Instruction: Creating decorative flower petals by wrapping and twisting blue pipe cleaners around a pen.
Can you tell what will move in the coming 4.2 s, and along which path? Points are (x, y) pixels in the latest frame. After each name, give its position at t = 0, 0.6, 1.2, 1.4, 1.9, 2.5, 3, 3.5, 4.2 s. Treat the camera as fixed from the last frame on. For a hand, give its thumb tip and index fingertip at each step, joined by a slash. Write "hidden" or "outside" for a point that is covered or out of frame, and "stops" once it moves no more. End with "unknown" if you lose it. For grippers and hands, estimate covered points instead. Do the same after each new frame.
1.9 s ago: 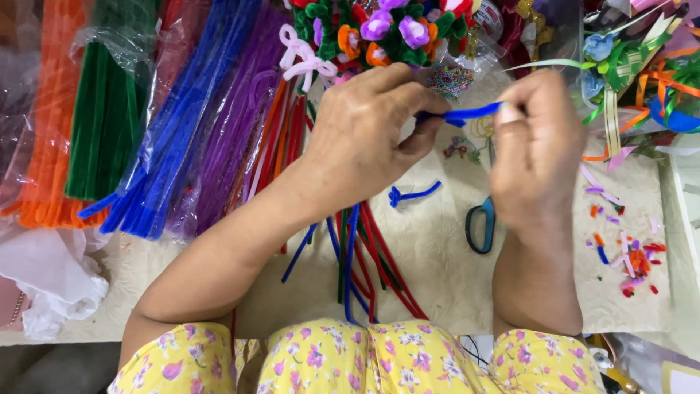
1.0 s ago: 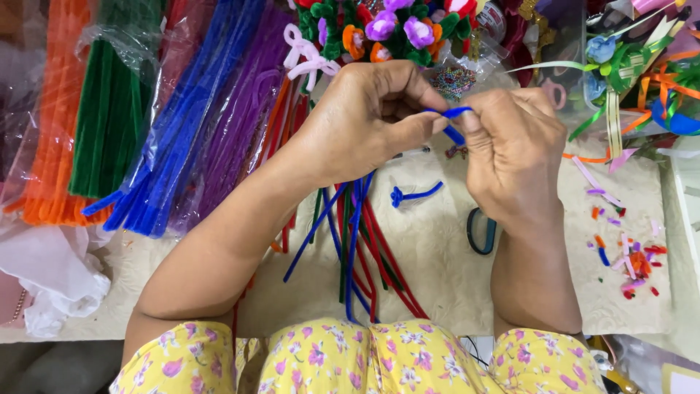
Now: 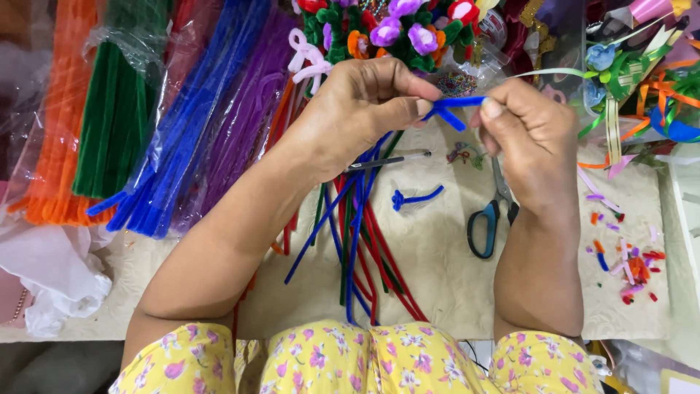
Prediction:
blue pipe cleaner flower with looped petals: (441, 106) (446, 114) (444, 114) (462, 168) (457, 116) (449, 113) (455, 115) (458, 119) (436, 153)
left hand: (427, 105)/(437, 98) (430, 107)/(435, 100) (421, 118)/(454, 108) (452, 130)/(464, 145) (455, 129)/(462, 109) (437, 122)/(437, 114) (439, 113)/(461, 96) (431, 124)/(461, 93) (438, 160)/(447, 135)
right hand: (486, 102)/(475, 125) (449, 116)/(449, 104) (464, 108)/(462, 118) (453, 142)/(444, 146) (463, 132)/(451, 137) (468, 117)/(464, 117) (466, 115)/(462, 115) (473, 119)/(471, 124) (453, 151)/(448, 154)

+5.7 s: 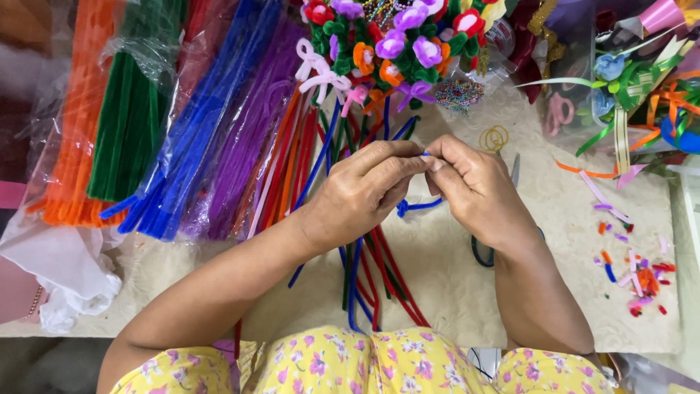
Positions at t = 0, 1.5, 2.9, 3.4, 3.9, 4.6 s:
blue pipe cleaner flower with looped petals: (425, 156) (411, 160) (407, 162) (404, 133) (415, 139) (421, 154)
left hand: (416, 162)/(432, 163) (396, 161)/(413, 147) (401, 153)/(408, 152) (393, 128)/(403, 117) (406, 139)/(410, 125) (411, 149)/(417, 140)
right hand: (435, 161)/(423, 175) (424, 161)/(414, 162) (421, 159)/(416, 156) (428, 146)/(423, 145) (421, 153)/(419, 150) (440, 150)/(438, 151)

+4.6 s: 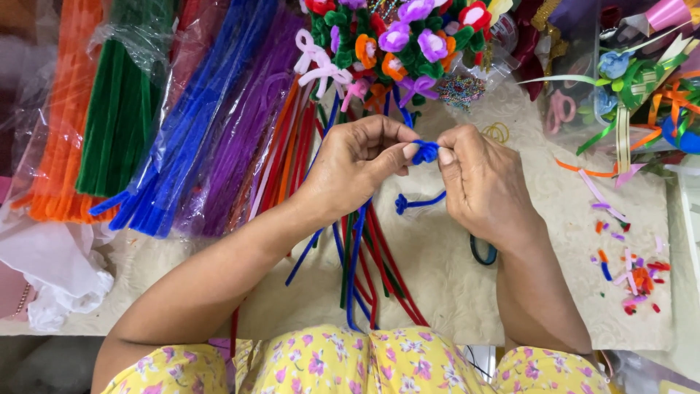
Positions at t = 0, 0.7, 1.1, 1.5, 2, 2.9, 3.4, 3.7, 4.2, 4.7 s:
blue pipe cleaner flower with looped petals: (424, 152) (422, 144) (417, 149) (413, 169) (418, 164) (415, 160) (412, 152) (411, 157) (409, 166) (413, 150)
left hand: (414, 147)/(420, 138) (415, 146)/(412, 142) (414, 156)/(418, 139) (415, 169)/(420, 166) (414, 152)/(422, 157) (407, 154)/(415, 152) (405, 139)/(412, 143) (403, 143)/(409, 148) (404, 151)/(406, 157) (402, 145)/(412, 145)
right hand: (444, 148)/(441, 149) (432, 151)/(431, 147) (425, 157)/(433, 155) (426, 171)/(427, 173) (430, 171)/(434, 167) (427, 155)/(419, 162) (427, 151)/(420, 144) (420, 156)/(417, 149) (416, 159)/(423, 162) (426, 145)/(424, 151)

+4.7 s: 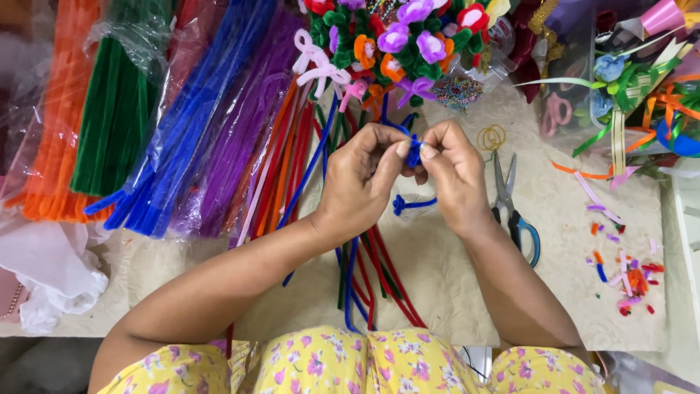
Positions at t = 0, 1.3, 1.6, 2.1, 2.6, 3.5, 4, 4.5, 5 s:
blue pipe cleaner flower with looped petals: (412, 151) (413, 147) (418, 155) (421, 147) (417, 158) (416, 170) (446, 178) (430, 199) (420, 183)
left hand: (402, 145)/(411, 145) (407, 150)/(413, 134) (413, 164)/(414, 141) (414, 151)/(427, 135) (423, 160)/(431, 151) (425, 177)/(433, 167) (423, 201)/(435, 171) (440, 216)/(442, 202) (415, 185)/(421, 184)
right hand: (425, 146)/(423, 152) (423, 148)/(419, 151) (425, 153)/(426, 154) (437, 143)/(424, 128) (427, 151)/(424, 159) (425, 158)/(427, 182) (444, 196)/(433, 200) (430, 204)/(428, 217) (454, 172)/(434, 190)

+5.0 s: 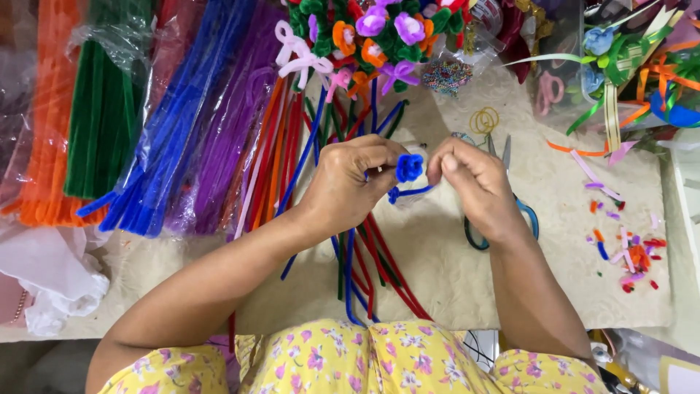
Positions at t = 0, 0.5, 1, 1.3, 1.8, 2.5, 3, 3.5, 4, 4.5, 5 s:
blue pipe cleaner flower with looped petals: (409, 167) (414, 167) (415, 170) (423, 172) (414, 174) (418, 181) (421, 175) (423, 171) (417, 163) (423, 165) (416, 167)
left hand: (405, 169)/(411, 168) (402, 162)/(410, 164) (402, 165)/(409, 163) (409, 168)/(414, 166) (408, 172)/(416, 156) (408, 180)/(415, 170) (411, 168)/(417, 167) (413, 156)/(424, 160) (410, 151)/(415, 149) (415, 166)/(420, 156) (412, 156)/(419, 159)
right hand: (443, 154)/(425, 174) (417, 168)/(411, 183) (425, 173)/(419, 187) (433, 174)/(423, 185) (435, 169)/(424, 184) (428, 178)/(427, 183) (434, 174)/(433, 176) (439, 168)/(436, 177) (433, 166)/(426, 170) (429, 173)/(428, 176) (427, 171)/(427, 179)

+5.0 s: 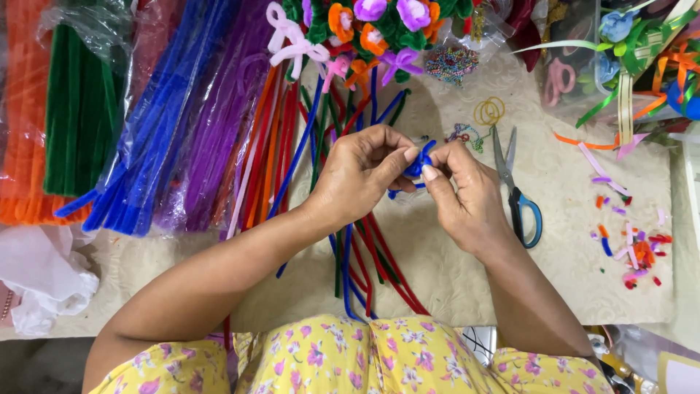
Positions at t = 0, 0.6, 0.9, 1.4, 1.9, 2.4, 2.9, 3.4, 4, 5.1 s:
blue pipe cleaner flower with looped petals: (418, 162) (422, 166) (414, 149) (396, 130) (399, 144) (409, 164) (422, 162) (416, 177) (438, 114) hidden
left hand: (414, 151)/(421, 153) (415, 157)/(419, 158) (404, 140)/(412, 141) (389, 126)/(402, 115) (393, 155)/(405, 125) (406, 168)/(416, 152) (415, 182)/(429, 146) (421, 183)/(426, 170) (379, 127)/(386, 101) (347, 155)/(344, 144)
right hand: (429, 166)/(429, 174) (420, 174)/(417, 173) (429, 167)/(427, 161) (411, 196)/(406, 182) (429, 153)/(432, 140) (420, 160)/(413, 153) (429, 161)/(422, 180) (417, 172)/(414, 190) (452, 129)/(445, 139) (399, 162)/(401, 133)

